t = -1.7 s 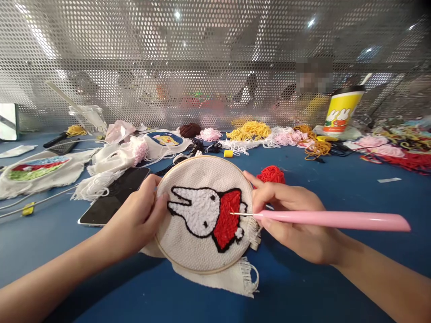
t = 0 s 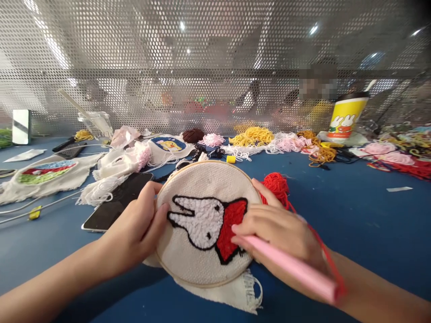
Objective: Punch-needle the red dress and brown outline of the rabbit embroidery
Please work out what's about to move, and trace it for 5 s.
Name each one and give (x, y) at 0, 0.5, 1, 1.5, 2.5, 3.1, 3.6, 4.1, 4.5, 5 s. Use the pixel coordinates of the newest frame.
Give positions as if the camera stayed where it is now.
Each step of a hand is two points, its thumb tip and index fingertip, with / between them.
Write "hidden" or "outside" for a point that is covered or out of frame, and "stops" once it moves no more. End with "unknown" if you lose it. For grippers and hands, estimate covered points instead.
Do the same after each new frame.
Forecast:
embroidery hoop with rabbit design: (207, 223) (207, 223) (207, 223) (207, 225) (212, 222) (214, 217) (208, 223) (206, 229) stops
pink punch needle: (283, 260) (258, 258) (257, 254) (262, 264) (259, 273) (264, 269) (248, 235) (251, 193) (251, 191) (232, 181)
left hand: (169, 204)/(171, 204) (167, 202)/(171, 204) (178, 211)/(179, 196) (184, 219)/(190, 206) (214, 259)/(217, 210) (185, 223)/(188, 185) (174, 201)/(174, 187) (173, 210)/(171, 210) (196, 214)/(195, 208) (237, 196)/(231, 210)
right hand: (237, 236)/(240, 242) (223, 232)/(231, 238) (227, 230)/(229, 236) (227, 232)/(228, 238) (238, 238)/(226, 239) (241, 241)/(230, 237) (233, 225)/(231, 229) (238, 207)/(237, 210) (236, 203)/(236, 206) (228, 217)/(241, 212)

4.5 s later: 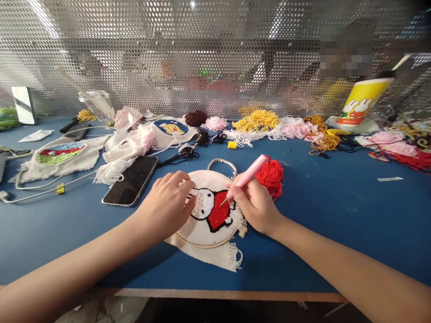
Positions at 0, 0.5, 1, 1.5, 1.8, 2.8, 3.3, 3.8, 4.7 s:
pink punch needle: (245, 178) (229, 168) (212, 165) (222, 175) (224, 175) (224, 176) (225, 175) (227, 164) (223, 166)
scissors with red and yellow handles: hidden hidden outside outside outside hidden hidden (416, 100) (320, 133)
left hand: (196, 195)/(196, 190) (232, 182)/(227, 193) (223, 173)/(217, 183) (221, 187)/(218, 183) (227, 188)/(221, 188) (224, 183)/(220, 189) (226, 183)/(220, 191) (244, 180)/(244, 181) (249, 163)/(246, 177)
right hand: (231, 188)/(232, 190) (224, 199)/(236, 194) (290, 189)/(289, 194) (282, 173)/(282, 181) (312, 175)/(310, 174) unknown

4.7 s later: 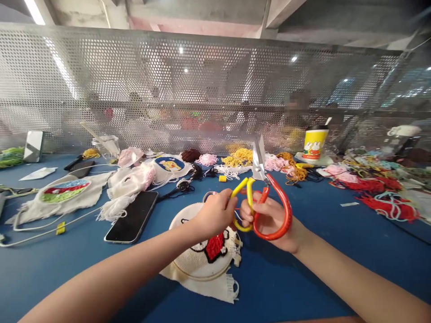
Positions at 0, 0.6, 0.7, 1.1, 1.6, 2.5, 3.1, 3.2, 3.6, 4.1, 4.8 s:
pink punch needle: (217, 201) (215, 201) (216, 201) (209, 200) (206, 200) (206, 193) (202, 192) (201, 192) (201, 189) (237, 176) (258, 186)
scissors with red and yellow handles: (261, 190) (277, 234) (278, 236) (273, 238) (261, 238) (245, 232) (267, 235) (278, 213) (289, 203) (305, 207) (305, 207)
left hand: (237, 199)/(235, 210) (218, 238)/(223, 238) (218, 238)/(219, 236) (220, 233)/(218, 238) (221, 230)/(224, 239) (224, 225)/(219, 233) (219, 218)/(216, 229) (218, 218)/(215, 229) (225, 214)/(224, 226) (241, 222)/(243, 226) (211, 227)/(223, 224)
right hand: (253, 206)/(247, 200) (276, 245)/(272, 237) (282, 251)/(277, 236) (279, 255)/(282, 240) (268, 255)/(266, 237) (250, 252)/(252, 229) (271, 242)/(269, 233) (280, 222)/(283, 222) (282, 198)/(290, 201) (232, 175)/(234, 188) (257, 179)/(253, 185)

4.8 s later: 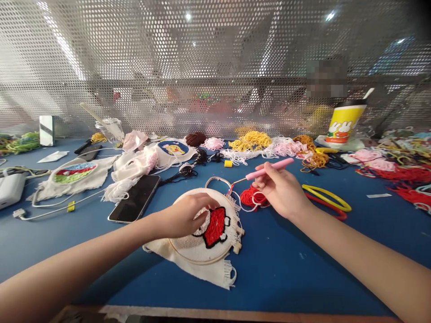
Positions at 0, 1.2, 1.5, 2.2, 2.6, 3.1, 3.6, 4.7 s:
pink punch needle: (265, 171) (255, 184) (249, 182) (254, 181) (258, 182) (253, 184) (253, 196) (279, 247)
left hand: (209, 213)/(222, 210) (232, 202)/(232, 215) (228, 199)/(220, 217) (225, 210)/(219, 219) (224, 213)/(218, 220) (225, 214)/(219, 221) (221, 220)/(221, 221) (193, 194)/(191, 200)
right hand: (265, 163)/(259, 169) (255, 179)/(249, 179) (281, 149)/(266, 166) (287, 146)/(275, 161) (294, 141)/(281, 155) (298, 141)/(274, 154) (242, 200)/(234, 207) (238, 229)/(243, 232)

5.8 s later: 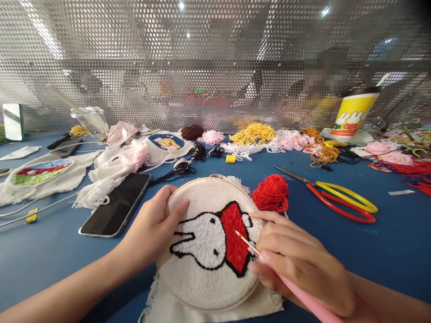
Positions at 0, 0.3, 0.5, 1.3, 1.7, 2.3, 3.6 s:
pink punch needle: (296, 290) (291, 284) (281, 285) (287, 278) (288, 279) (294, 284) (293, 280)
right hand: (250, 261)/(264, 276) (248, 258)/(262, 274) (249, 256)/(263, 278) (256, 247)/(269, 272) (257, 247)/(264, 270) (256, 248)/(271, 270) (251, 255)/(261, 263)

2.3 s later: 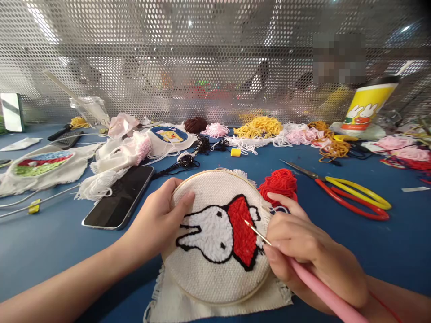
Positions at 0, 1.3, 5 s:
embroidery hoop with rabbit design: (217, 237) (217, 237) (166, 251)
pink punch needle: (311, 281) (311, 278) (248, 265)
left hand: (197, 194)/(190, 200) (196, 193)/(191, 198) (162, 180)/(168, 182)
right hand: (267, 242)/(285, 266) (262, 250)/(274, 258) (212, 248)/(207, 254)

